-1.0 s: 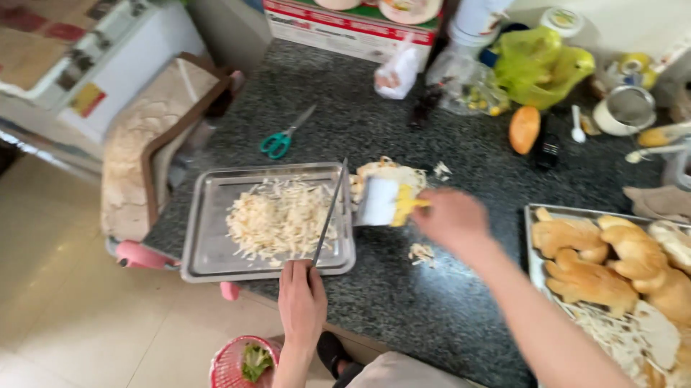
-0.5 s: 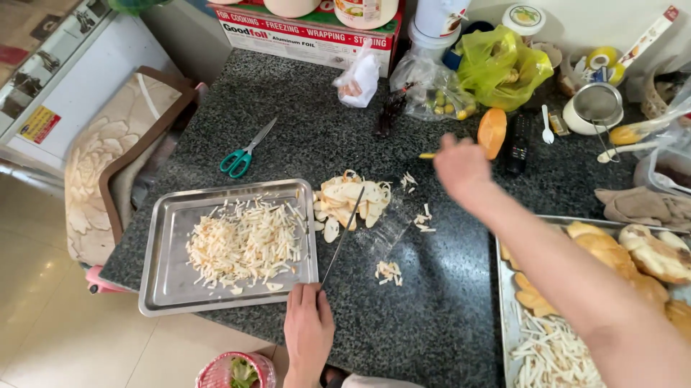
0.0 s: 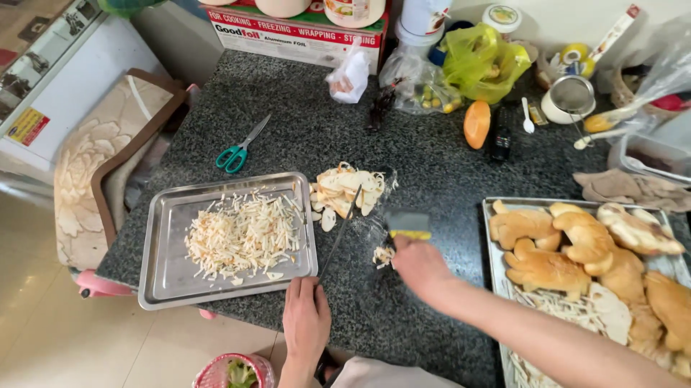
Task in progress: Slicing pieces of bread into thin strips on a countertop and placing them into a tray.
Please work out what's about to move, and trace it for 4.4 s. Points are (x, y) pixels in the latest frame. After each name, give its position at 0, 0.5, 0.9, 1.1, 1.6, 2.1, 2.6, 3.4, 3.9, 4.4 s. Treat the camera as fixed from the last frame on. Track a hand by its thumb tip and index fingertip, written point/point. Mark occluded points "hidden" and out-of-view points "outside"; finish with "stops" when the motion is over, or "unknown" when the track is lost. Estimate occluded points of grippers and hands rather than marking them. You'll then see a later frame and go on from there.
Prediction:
scraper with yellow handle: (409, 231) (412, 163) (415, 199) (408, 224) (452, 239) (479, 245) (430, 259) (427, 267) (391, 252) (273, 234)
long kitchen knife: (338, 239) (332, 247) (333, 247) (337, 244) (351, 251) (349, 257) (359, 251) (378, 249) (345, 246) (240, 249)
small bunch of thin bread strips: (382, 257) (382, 257) (382, 257) (382, 257) (382, 257) (382, 257) (387, 252) (399, 254) (358, 250) hidden
left hand: (320, 292)/(318, 284) (316, 301)/(314, 292) (317, 302)/(315, 292) (319, 300)/(318, 291) (329, 295)/(329, 286) (329, 304)/(329, 294) (346, 306)/(347, 297) (361, 302)/(363, 292) (331, 303)/(332, 291) (252, 306)/(249, 298)
right hand: (415, 258)/(413, 251) (432, 171)/(433, 174) (419, 218)/(419, 204) (420, 248)/(415, 234) (471, 255)/(468, 248) (511, 243)/(507, 243) (454, 264)/(451, 261) (454, 278)/(445, 274) (420, 260)/(411, 257) (301, 227)/(298, 227)

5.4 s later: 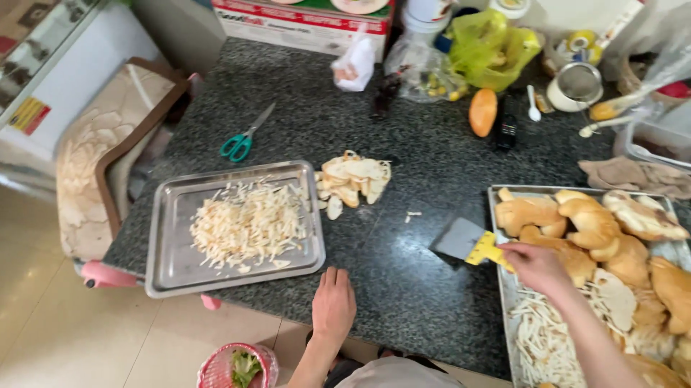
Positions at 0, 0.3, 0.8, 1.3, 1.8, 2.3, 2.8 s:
scraper with yellow handle: (477, 246) (451, 240) (421, 236) (283, 228) (379, 205) (450, 184) (451, 155)
long kitchen knife: (354, 235) (390, 233) (368, 237) (242, 253) (245, 244) (301, 208) (310, 217)
left hand: (347, 286)/(347, 279) (372, 286)/(374, 274) (353, 300)/(353, 282) (243, 316)/(236, 309) (237, 302)/(232, 291) (286, 262)/(282, 252) (306, 272)/(298, 264)
right hand: (509, 257)/(502, 251) (476, 248)/(468, 243) (451, 245)/(440, 242) (315, 225)/(311, 223) (408, 231)/(404, 218) (464, 206)/(464, 195) (392, 177)/(394, 152)

